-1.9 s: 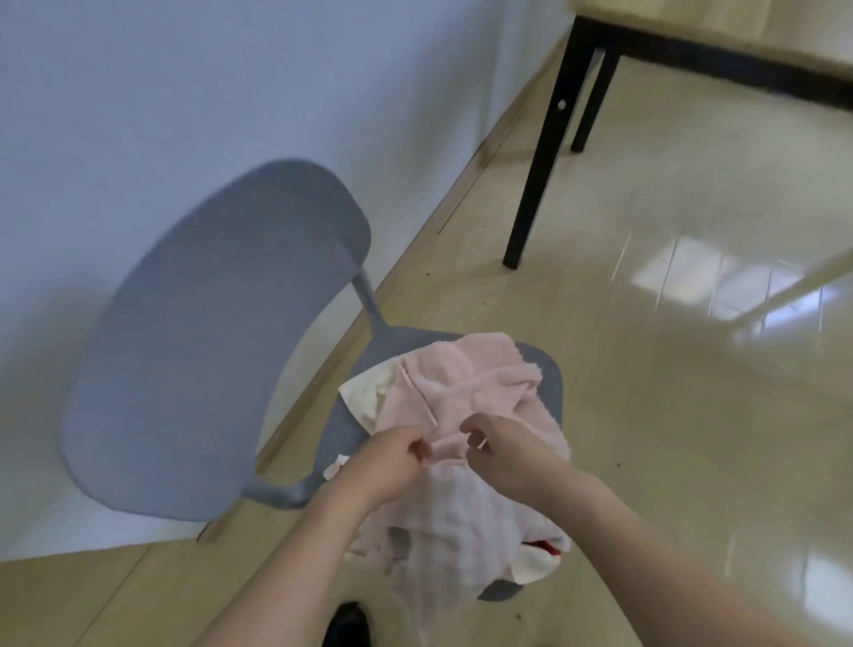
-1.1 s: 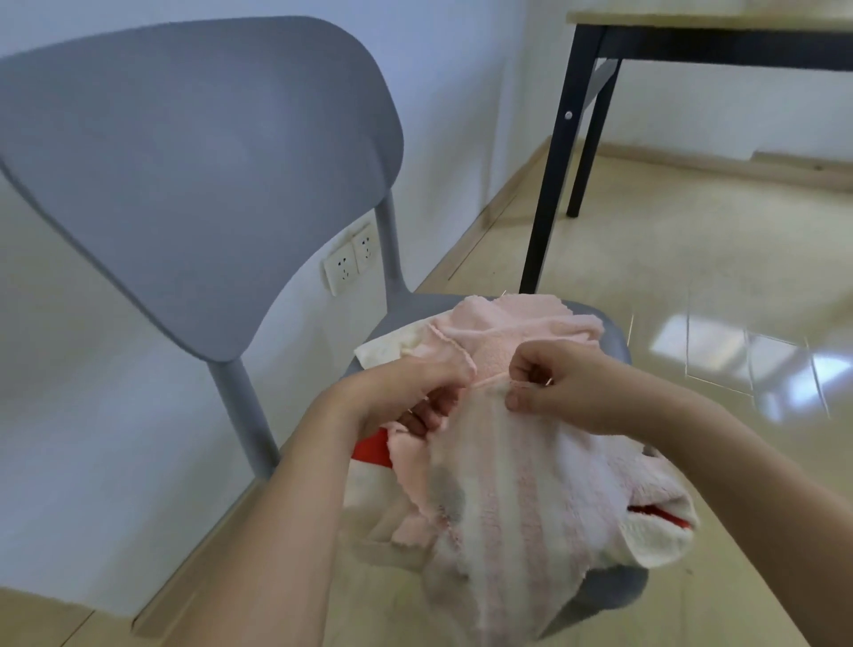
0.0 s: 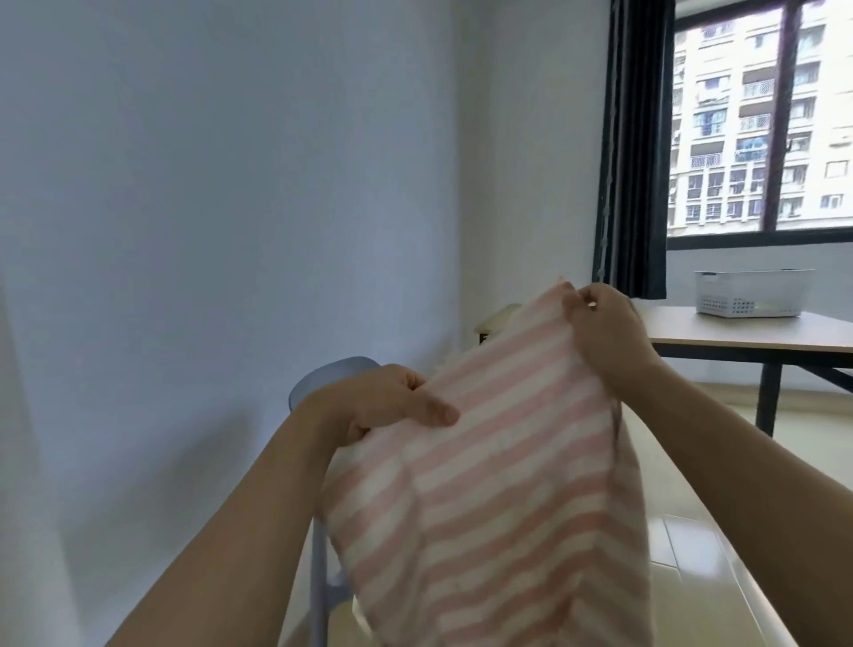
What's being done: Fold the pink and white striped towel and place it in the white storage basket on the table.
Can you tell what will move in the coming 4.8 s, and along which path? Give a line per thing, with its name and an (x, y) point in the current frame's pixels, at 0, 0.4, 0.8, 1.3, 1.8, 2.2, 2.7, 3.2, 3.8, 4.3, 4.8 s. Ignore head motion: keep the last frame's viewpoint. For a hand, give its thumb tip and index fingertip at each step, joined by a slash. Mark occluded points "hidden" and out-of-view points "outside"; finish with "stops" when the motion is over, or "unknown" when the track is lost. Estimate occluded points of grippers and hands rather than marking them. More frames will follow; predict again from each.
pink and white striped towel: (507, 487) (496, 428) (504, 417) (491, 582) (470, 551) (476, 555) (478, 543) (473, 538) (487, 549) (492, 564) (481, 549)
left hand: (461, 417)/(450, 426) (411, 320)/(412, 330) (427, 368)/(422, 384) (444, 576)/(440, 595) (407, 514)/(407, 523) (449, 509)/(437, 504) (445, 495)/(446, 495) (446, 505)/(444, 504) (466, 521)/(461, 504) (483, 526)/(477, 500) (508, 587)/(502, 588)
right hand: (571, 281)/(565, 306) (593, 279)/(579, 282) (616, 348)/(601, 345) (594, 548)/(588, 546) (532, 495)/(528, 492) (520, 502)/(518, 515) (524, 489)/(521, 478) (518, 461)/(519, 469) (527, 477)/(524, 477) (535, 543)/(540, 560) (560, 584)/(560, 592)

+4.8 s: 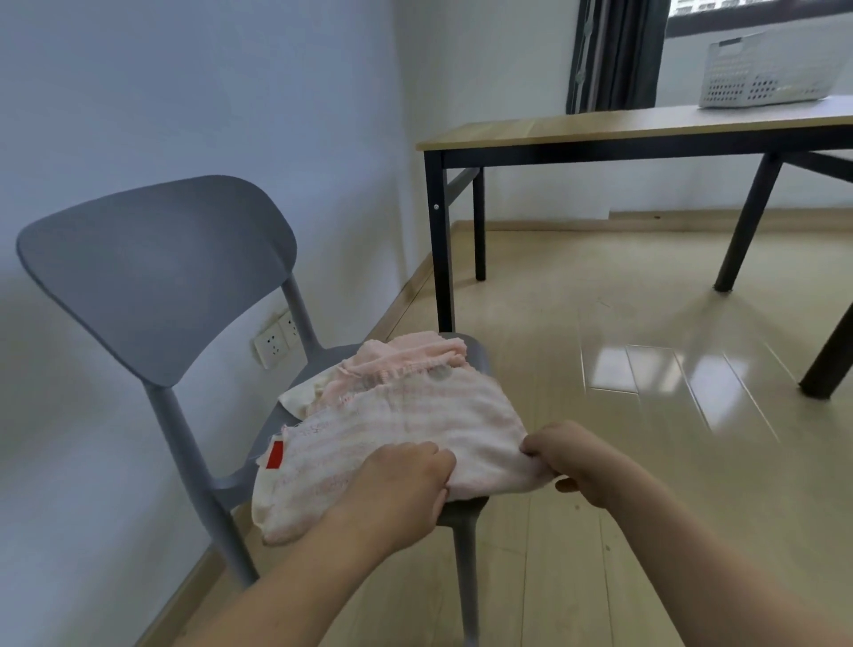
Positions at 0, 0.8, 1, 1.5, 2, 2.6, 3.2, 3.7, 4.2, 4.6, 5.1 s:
pink and white striped towel: (413, 430) (448, 454) (445, 456) (443, 451) (417, 456) (413, 443) (414, 412) (426, 434) (428, 454) (423, 453) (420, 455)
left hand: (455, 472)/(448, 473) (448, 377)/(445, 379) (451, 376)/(439, 381) (444, 360)/(436, 360) (365, 382)/(358, 389) (330, 423)/(320, 414) (322, 319)/(336, 306) (349, 411)/(314, 365) (351, 408)/(347, 423) (339, 412)/(321, 425) (338, 409)/(333, 411)
right hand: (527, 451)/(527, 458) (506, 405)/(503, 419) (498, 404)/(503, 409) (499, 379)/(495, 383) (491, 396)/(496, 402) (501, 356)/(503, 365) (501, 310)/(480, 310) (536, 362)/(501, 352) (526, 387)/(502, 380) (529, 378)/(502, 369) (512, 384)/(492, 373)

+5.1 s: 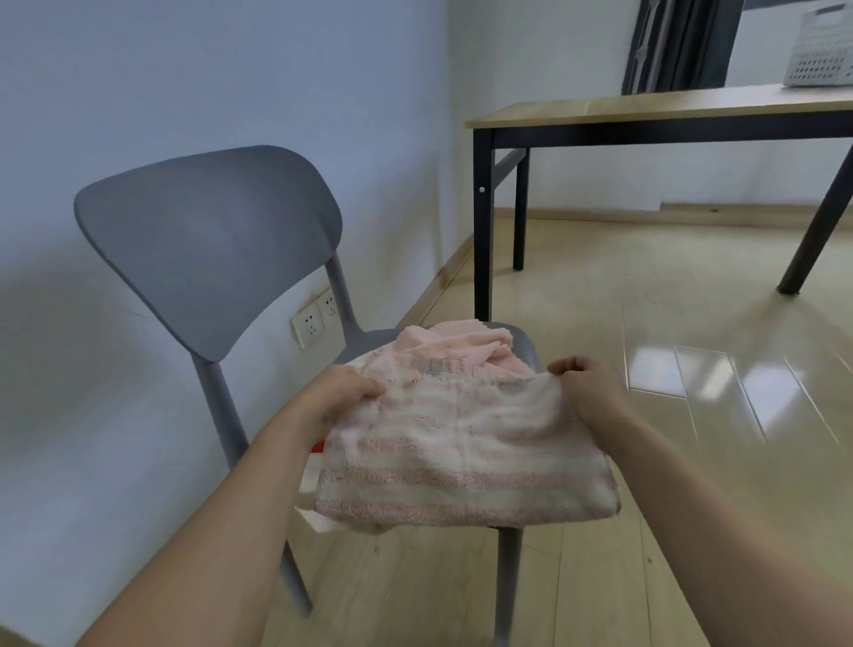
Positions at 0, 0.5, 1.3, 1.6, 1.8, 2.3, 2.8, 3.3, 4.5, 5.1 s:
pink and white striped towel: (467, 451) (374, 443) (421, 420) (478, 436) (482, 442) (486, 443) (491, 410) (464, 487) (488, 472) (447, 437)
left hand: (382, 395)/(376, 397) (294, 398)/(304, 386) (405, 321)/(413, 334) (492, 338)/(492, 348) (499, 349)/(489, 360) (484, 340)/(467, 348) (369, 274)/(385, 310) (407, 404)/(415, 386) (462, 387)/(460, 406) (392, 376)/(392, 399)
right hand: (570, 382)/(547, 369) (435, 392)/(442, 349) (457, 433)/(451, 456) (549, 437)/(540, 451) (555, 448)/(554, 457) (567, 412)/(566, 422) (610, 295)/(588, 338) (526, 398)/(523, 413) (526, 369)/(528, 352) (521, 375)/(524, 392)

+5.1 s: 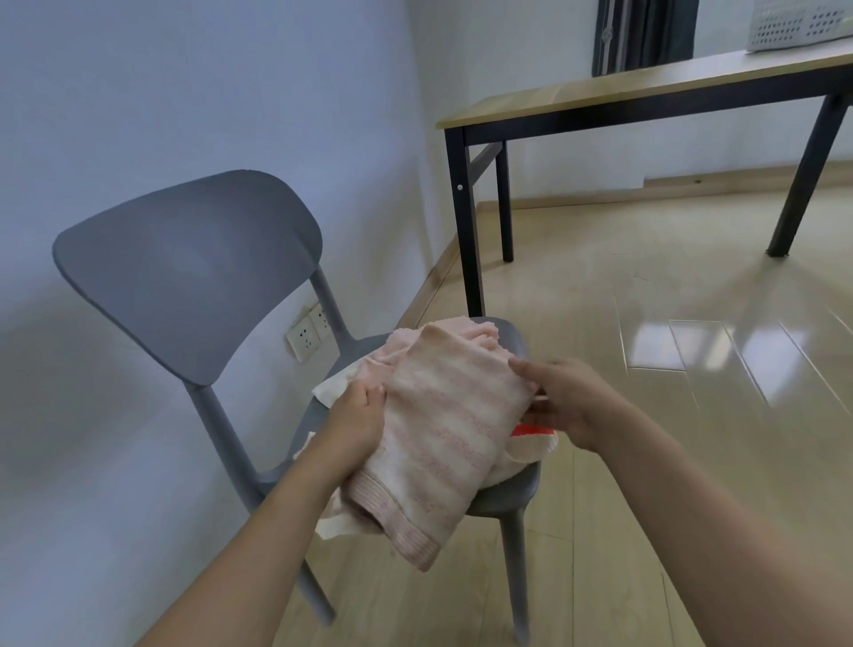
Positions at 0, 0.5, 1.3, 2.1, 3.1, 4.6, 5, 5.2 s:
pink and white striped towel: (440, 434) (432, 417) (422, 442) (448, 432) (455, 403) (474, 334) (492, 178) outside
left hand: (382, 380)/(384, 402) (402, 390)/(412, 379) (378, 414)/(388, 402) (416, 449)/(413, 430) (398, 337)/(398, 357) (414, 296)/(423, 311) (431, 154)/(440, 175) outside
right hand: (504, 366)/(510, 382) (508, 379)/(502, 379) (476, 419)/(477, 412) (490, 404)/(479, 396) (500, 331)/(481, 356) (530, 280)/(514, 323) (540, 128)/(529, 172) outside

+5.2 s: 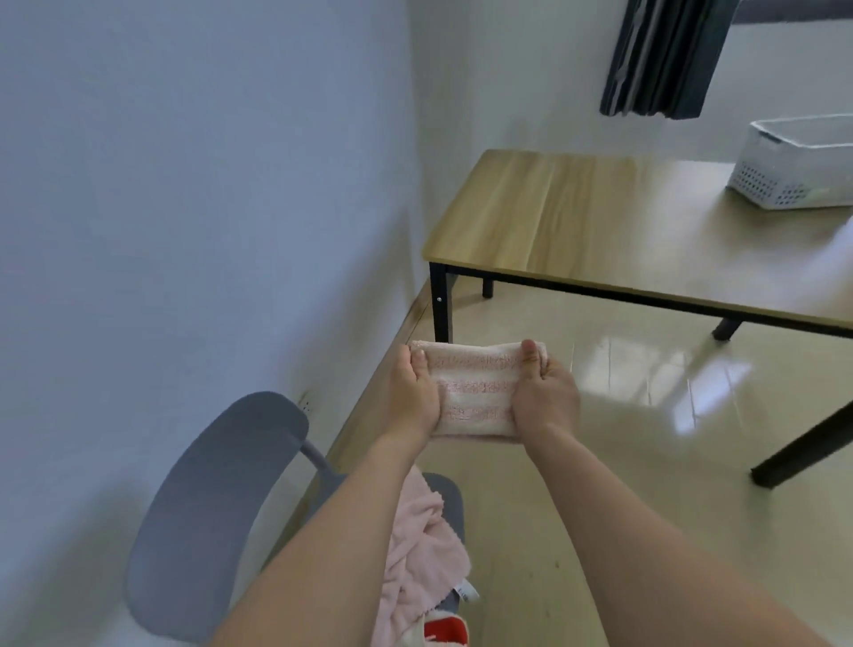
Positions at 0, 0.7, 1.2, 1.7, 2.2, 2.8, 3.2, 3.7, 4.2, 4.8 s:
pink and white striped towel: (476, 391) (797, 239) outside outside outside outside (852, 161) outside outside hidden
left hand: (416, 344)/(427, 364) (664, 215)/(661, 247) outside outside outside outside (838, 180)/(848, 172) outside/(842, 109) outside outside
right hand: (536, 336)/(518, 365) (799, 192)/(780, 241) outside outside outside (845, 103)/(829, 113) (811, 153)/(793, 160) outside outside outside

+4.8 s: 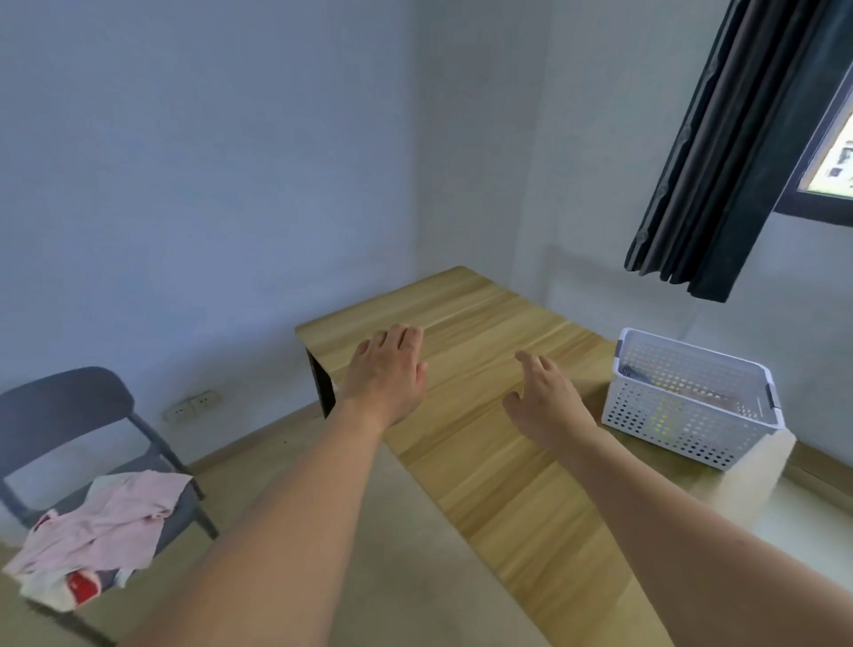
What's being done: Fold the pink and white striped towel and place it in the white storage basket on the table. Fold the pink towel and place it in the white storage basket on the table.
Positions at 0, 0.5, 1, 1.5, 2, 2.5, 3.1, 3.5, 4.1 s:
plain pink towel: (109, 524) (109, 524) (109, 524) (109, 524) (104, 527) (154, 533) outside outside outside
left hand: (425, 357)/(416, 323) (173, 380)/(180, 336) outside outside (56, 464)/(52, 468) (95, 494)/(100, 499) outside outside outside
right hand: (512, 393)/(517, 348) (258, 411)/(284, 365) outside/(35, 380) outside/(26, 401) (111, 460)/(128, 452) (175, 478)/(175, 481) outside outside outside

